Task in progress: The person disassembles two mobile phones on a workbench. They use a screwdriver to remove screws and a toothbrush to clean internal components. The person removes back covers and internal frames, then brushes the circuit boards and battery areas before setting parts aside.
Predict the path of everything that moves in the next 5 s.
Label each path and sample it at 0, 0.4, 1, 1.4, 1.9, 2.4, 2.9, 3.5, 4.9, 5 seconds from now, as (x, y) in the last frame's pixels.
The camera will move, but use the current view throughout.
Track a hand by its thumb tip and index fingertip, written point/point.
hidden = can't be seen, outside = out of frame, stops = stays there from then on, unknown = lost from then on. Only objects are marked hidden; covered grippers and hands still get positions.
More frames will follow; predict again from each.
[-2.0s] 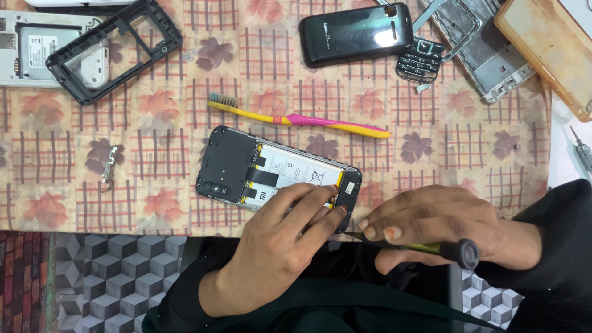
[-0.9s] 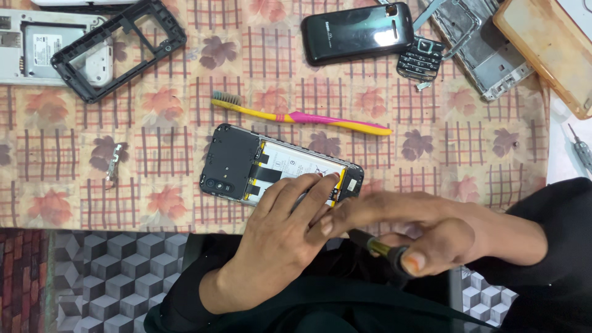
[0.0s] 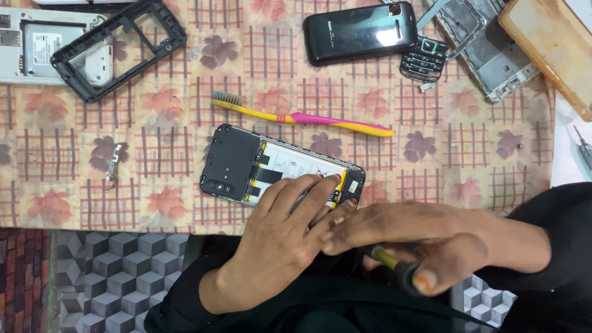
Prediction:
black smartphone with exposed battery: (282, 176) (283, 176) (281, 176) (278, 176) (279, 175) (280, 175) (280, 175) (281, 175) (271, 179) (270, 179)
green and black screwdriver: (382, 255) (390, 227) (467, 132) (548, 44) (522, 74) (513, 90) (459, 149) (522, 90) (502, 83) (505, 89)
yellow and pink toothbrush: (302, 118) (302, 118) (302, 118) (302, 118) (302, 118) (302, 118) (301, 141) (304, 106) stops
black phone keypad: (424, 59) (424, 59) (424, 59) (424, 59) (424, 59) (426, 43) (428, 50) stops
left hand: (331, 224)/(346, 199) (327, 224)/(341, 202) (343, 234)/(354, 197) (339, 231)/(353, 199) (343, 235)/(352, 198) (344, 237)/(353, 199) (345, 240)/(353, 200) (343, 239)/(352, 199) (317, 248)/(336, 192) (318, 247)/(339, 191)
right hand: (420, 295)/(344, 244) (370, 269)/(358, 221) (430, 155)/(551, 85) (502, 69)/(588, 27) (492, 83)/outside (488, 90)/outside (456, 152)/(527, 121) (508, 97)/outside (480, 103)/outside (485, 101)/outside

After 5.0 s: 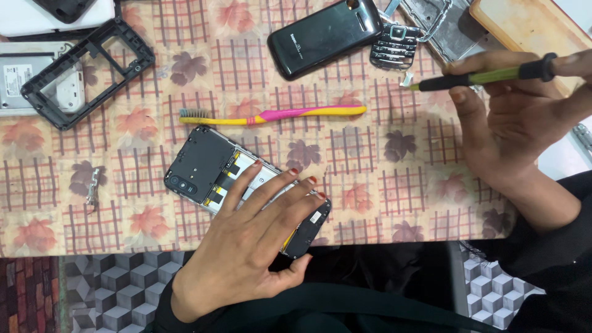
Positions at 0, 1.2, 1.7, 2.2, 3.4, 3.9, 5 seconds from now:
black smartphone with exposed battery: (249, 191) (261, 185) (265, 184) (267, 186) (266, 186) (266, 186) (220, 189)
green and black screwdriver: (476, 79) (412, 160) (404, 176) (383, 240) (364, 244) (362, 247) (374, 135)
left hand: (305, 255)/(317, 198) (339, 255)/(324, 176) (331, 246)/(328, 177) (322, 239)/(325, 173) (324, 237)/(327, 175) (323, 236)/(326, 173) (291, 229)/(262, 170)
right hand: (462, 90)/(586, 61) (389, 185)/(434, 143) (381, 193)/(420, 135) (423, 243)/(361, 236) (401, 258)/(345, 241) (379, 294)/(325, 246) (372, 140)/(386, 80)

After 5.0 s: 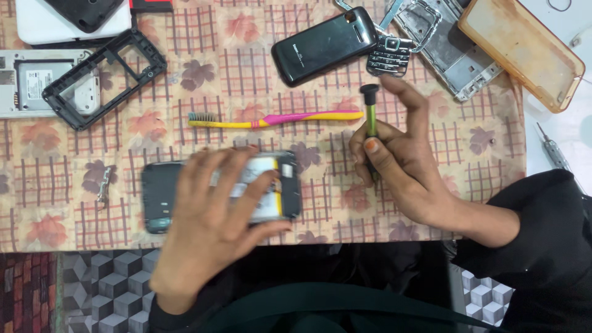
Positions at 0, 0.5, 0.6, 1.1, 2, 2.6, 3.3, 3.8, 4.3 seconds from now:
black smartphone with exposed battery: (222, 191) (153, 177) (146, 177) (100, 162) (106, 145) (96, 147) stops
green and black screwdriver: (372, 139) (355, 161) (354, 160) (359, 162) (351, 166) (341, 172) (340, 164) (342, 162) (385, 134)
white smartphone without back cover: (31, 83) (31, 83) (31, 83) (31, 83) (31, 83) (42, 81) (43, 76) (34, 63) (65, 108)
yellow and pink toothbrush: (276, 119) (276, 119) (276, 119) (276, 119) (276, 119) (276, 119) (276, 119) (276, 119) (327, 111)
black plastic phone frame: (105, 80) (105, 80) (105, 80) (101, 78) (134, 78) (141, 83) stops
left hand: (291, 230)/(264, 172) (229, 199)/(180, 153) (223, 201)/(172, 153) (168, 176)/(113, 131) (147, 178)/(82, 125) (26, 114)/outside (37, 111)/(2, 57) (28, 96)/(11, 67) (42, 103)/outside
right hand: (370, 143)/(382, 87) (354, 171)/(343, 129) (355, 172)/(344, 130) (357, 172)/(345, 131) (348, 177)/(331, 142) (338, 177)/(317, 152) (340, 168)/(315, 145) (338, 163)/(316, 141) (383, 143)/(366, 122)

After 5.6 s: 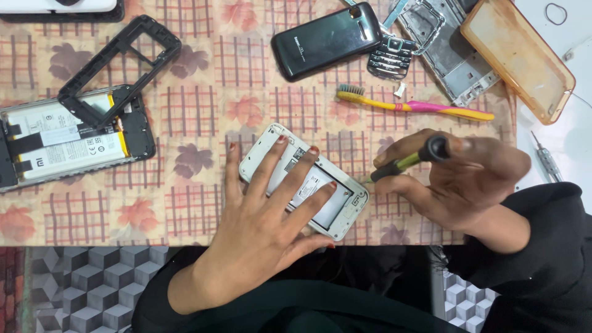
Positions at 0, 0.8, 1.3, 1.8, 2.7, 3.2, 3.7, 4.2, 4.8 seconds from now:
green and black screwdriver: (403, 163) (417, 170) (416, 165) (422, 186) (423, 170) (428, 177) (416, 165) stops
left hand: (332, 249)/(332, 189) (338, 245)/(310, 156) (321, 231)/(240, 153) (324, 236)/(313, 173) stops
right hand: (388, 181)/(464, 138) (402, 185)/(470, 131) (407, 176)/(464, 132) (426, 197)/(463, 173) (427, 188)/(483, 148) (431, 187)/(482, 157) (403, 188)/(461, 148) (409, 180)/(460, 139) (408, 182)/(458, 139)

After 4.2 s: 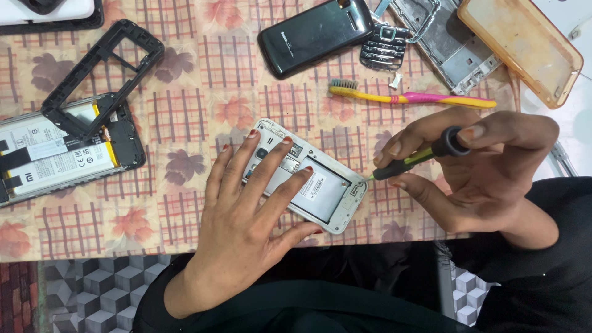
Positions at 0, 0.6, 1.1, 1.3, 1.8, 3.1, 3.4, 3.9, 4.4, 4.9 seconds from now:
green and black screwdriver: (413, 161) (412, 163) (412, 164) (416, 178) (428, 159) (362, 159) (362, 159) (407, 120) (393, 209) (396, 229)
right hand: (405, 178)/(456, 136) (404, 180)/(454, 137) (404, 181)/(451, 142) (402, 194)/(456, 167) (389, 184)/(389, 180) (381, 188)/(362, 167) (383, 186)/(362, 169) (400, 148)/(387, 147) (436, 204)/(386, 209) (411, 254)/(399, 213)

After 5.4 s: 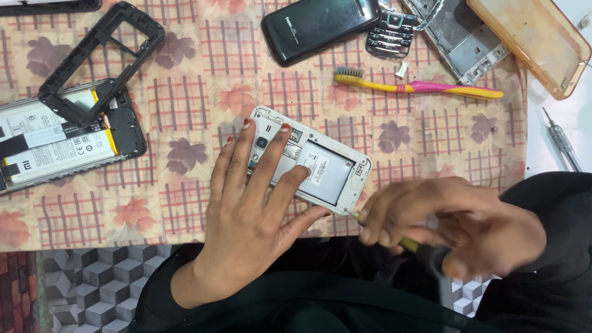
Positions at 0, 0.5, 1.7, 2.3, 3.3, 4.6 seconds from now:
green and black screwdriver: (403, 242) (406, 234) (350, 190) (415, 99) (332, 136) (335, 106)
white smartphone without back cover: (303, 161) (303, 161) (301, 165) (314, 172) (347, 196) (344, 194)
left hand: (326, 218)/(300, 174) (327, 217)/(308, 180) (299, 207)/(289, 182) (294, 208)/(277, 152) (317, 234)/(282, 136) (314, 233)/(286, 138)
right hand: (452, 268)/(400, 239) (452, 252)/(397, 233) (360, 208)/(356, 198) (400, 130)/(392, 115) (324, 156)/(357, 98) (319, 128)/(360, 62)

